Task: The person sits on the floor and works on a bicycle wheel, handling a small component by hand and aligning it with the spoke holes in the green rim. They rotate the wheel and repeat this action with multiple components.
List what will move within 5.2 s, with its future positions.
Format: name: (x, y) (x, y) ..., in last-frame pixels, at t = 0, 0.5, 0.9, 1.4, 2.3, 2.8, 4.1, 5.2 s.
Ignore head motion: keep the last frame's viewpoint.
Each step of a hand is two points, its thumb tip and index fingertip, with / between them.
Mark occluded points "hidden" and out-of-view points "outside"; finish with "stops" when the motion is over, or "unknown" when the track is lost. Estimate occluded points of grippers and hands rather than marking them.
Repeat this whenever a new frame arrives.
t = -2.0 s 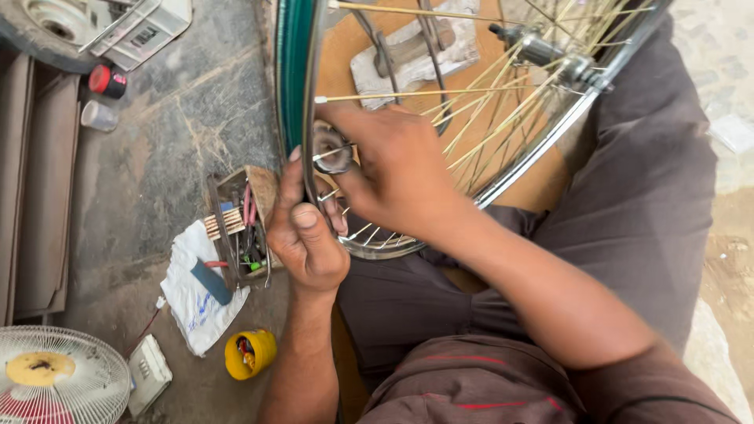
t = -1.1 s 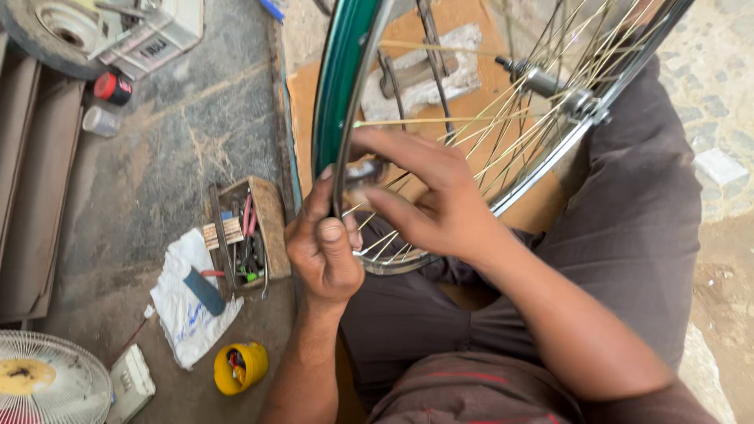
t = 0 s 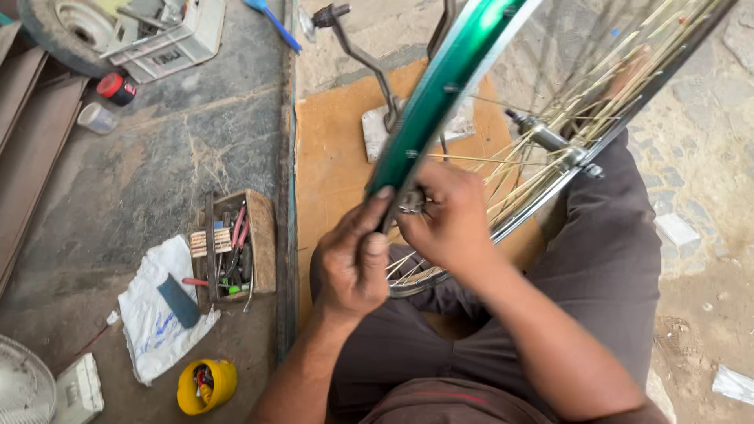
green-rimmed bicycle wheel: (548, 138) (556, 155) (565, 153) (577, 149) (577, 145) (555, 137) (546, 150) (546, 150)
round metal spoke wrench: (411, 200) (419, 196) (406, 187) (411, 194) (403, 196) (387, 191) (375, 200) (382, 209)
left hand: (377, 236)/(382, 192) (375, 233)/(380, 196) (374, 232)/(378, 189) (375, 234)/(378, 190) (362, 231)/(366, 189) (361, 231)/(363, 187) (363, 229)/(348, 189) (365, 230)/(356, 192)
right hand: (405, 200)/(405, 174) (407, 220)/(403, 171) (393, 220)/(402, 177) (383, 206)/(392, 170) (381, 207)/(389, 171) (386, 188)/(403, 177) (388, 225)/(384, 184) (381, 218)/(377, 186)

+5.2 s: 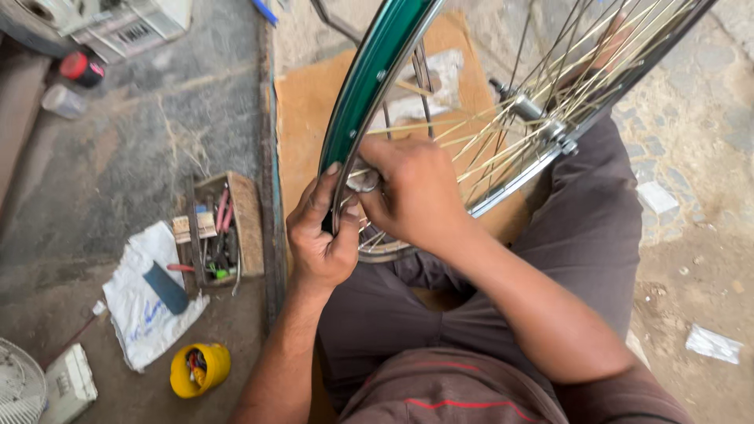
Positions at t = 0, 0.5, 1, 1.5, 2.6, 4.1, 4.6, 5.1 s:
green-rimmed bicycle wheel: (528, 110) (531, 112) (535, 110) (552, 120) (554, 128) (525, 97) (542, 112) (540, 133)
round metal spoke wrench: (363, 180) (363, 173) (369, 161) (333, 209) (354, 195) (391, 135) (364, 166) (369, 177)
left hand: (347, 205)/(334, 164) (347, 202)/(333, 160) (348, 201)/(336, 156) (339, 235)/(336, 207) (343, 242)/(341, 212) (370, 222)/(345, 182) (339, 211)/(339, 171) (329, 216)/(331, 176)
right hand: (362, 190)/(356, 157) (363, 198)/(359, 150) (358, 175)/(365, 141) (342, 203)/(349, 149) (365, 227)/(366, 182) (391, 184)/(394, 154) (370, 162)/(367, 162) (368, 197)/(367, 167)

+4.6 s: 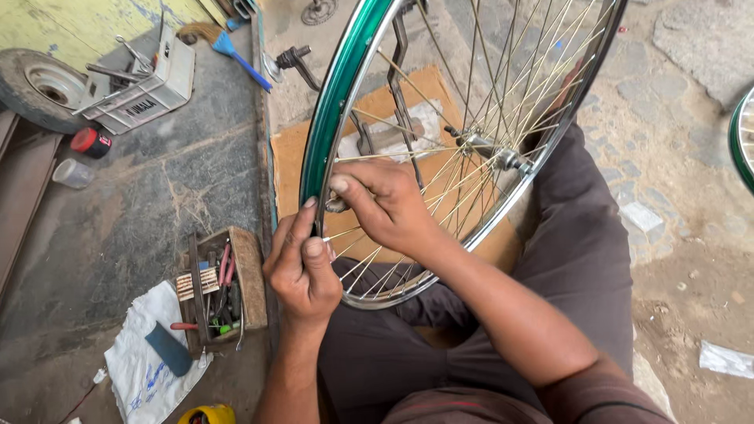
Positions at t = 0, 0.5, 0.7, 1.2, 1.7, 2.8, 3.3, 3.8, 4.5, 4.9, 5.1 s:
green-rimmed bicycle wheel: (483, 146) (484, 164) (483, 160) (485, 152) (485, 161) (424, 186) (450, 179) (418, 167) (502, 165) (494, 156) (490, 157)
round metal spoke wrench: (336, 200) (338, 210) (328, 211) (327, 216) hidden hidden (272, 280) (303, 270) (393, 238) (406, 230) (395, 228)
left hand: (313, 242)/(313, 206) (305, 247)/(306, 211) (303, 250)/(306, 210) (300, 256)/(302, 213) (307, 259)/(312, 217) (334, 287)/(331, 271) (277, 270)/(271, 263) (367, 264)/(335, 214) (343, 278)/(344, 241) (324, 274)/(323, 234) (326, 274)/(322, 233)
right hand: (341, 197)/(338, 197) (339, 228)/(336, 201) (343, 229)/(334, 194) (338, 229)/(332, 190) (338, 247)/(328, 217) (452, 218)/(453, 189) (466, 217)/(508, 154) (365, 273)/(360, 240) (387, 274)/(395, 221) (401, 250)/(398, 217) (401, 241)/(395, 203)

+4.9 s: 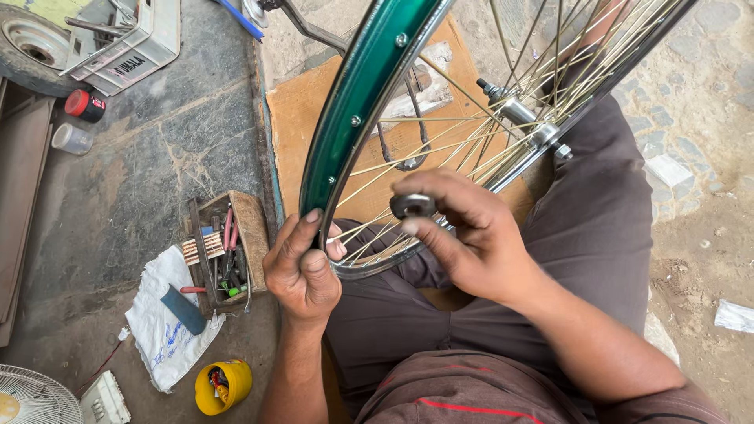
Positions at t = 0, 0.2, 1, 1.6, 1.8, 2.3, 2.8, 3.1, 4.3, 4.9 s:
green-rimmed bicycle wheel: (518, 114) (514, 115) (500, 122) (509, 123) (508, 116) (522, 110) (511, 109) (504, 118) (506, 124) (507, 99)
round metal spoke wrench: (412, 206) (399, 204) (355, 200) (350, 207) (345, 206) (363, 188) (395, 173) (391, 188) (367, 200) (349, 210)
left hand: (322, 258)/(318, 213) (324, 258)/(317, 212) (331, 255)/(322, 213) (328, 248)/(326, 209) (321, 244)/(321, 205) (334, 223)/(334, 188) (360, 216)/(358, 184) (356, 216)/(354, 186) (338, 237)/(343, 206) (357, 233)/(328, 200)
right hand: (407, 229)/(403, 191) (406, 219)/(399, 176) (379, 196)/(361, 180) (353, 220)/(352, 194) (354, 216)/(342, 191) (364, 214)/(350, 171) (375, 190)/(379, 167) (388, 207)/(367, 180) (351, 225)/(349, 178) (364, 211)/(364, 201)

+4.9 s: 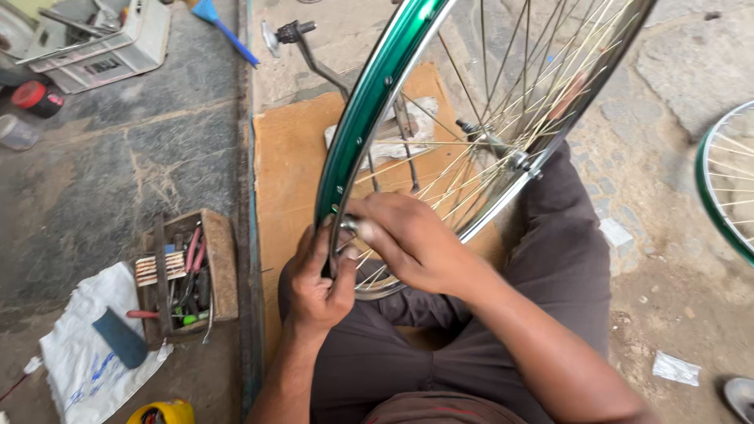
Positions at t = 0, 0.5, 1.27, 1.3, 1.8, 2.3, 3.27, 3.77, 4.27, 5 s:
green-rimmed bicycle wheel: (496, 146) (498, 152) (493, 138) (497, 136) (537, 122) (563, 112) (428, 47) (435, 76) (441, 100) (373, 44)
round metal spoke wrench: (349, 226) (357, 225) hidden hidden hidden hidden hidden hidden hidden (575, 72)
metal truing stand with pale base: (383, 118) (383, 118) (383, 118) (383, 118) (400, 140) (295, 150) (304, 174) stops
left hand: (347, 250)/(329, 215) (349, 260)/(327, 220) (449, 200)/(434, 152) (437, 186)/(421, 144) (404, 168)/(403, 178) (333, 164)/(313, 141) (322, 52)/(319, 63) unknown
right hand: (363, 228)/(364, 219) (366, 254)/(355, 211) (553, 158)/(576, 127) unknown

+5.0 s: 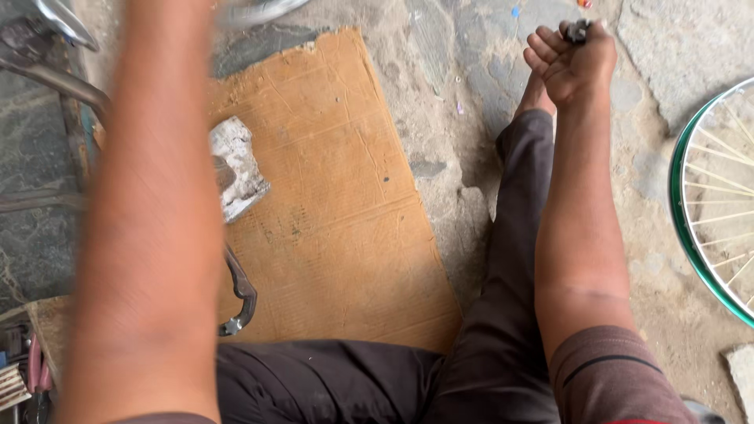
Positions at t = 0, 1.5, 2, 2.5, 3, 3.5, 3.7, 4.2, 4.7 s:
green-rimmed bicycle wheel: (259, 7) hidden hidden (378, 120) (476, 315) outside outside outside hidden
round metal spoke wrench: (577, 32) hidden hidden (543, 174) hidden hidden hidden outside outside

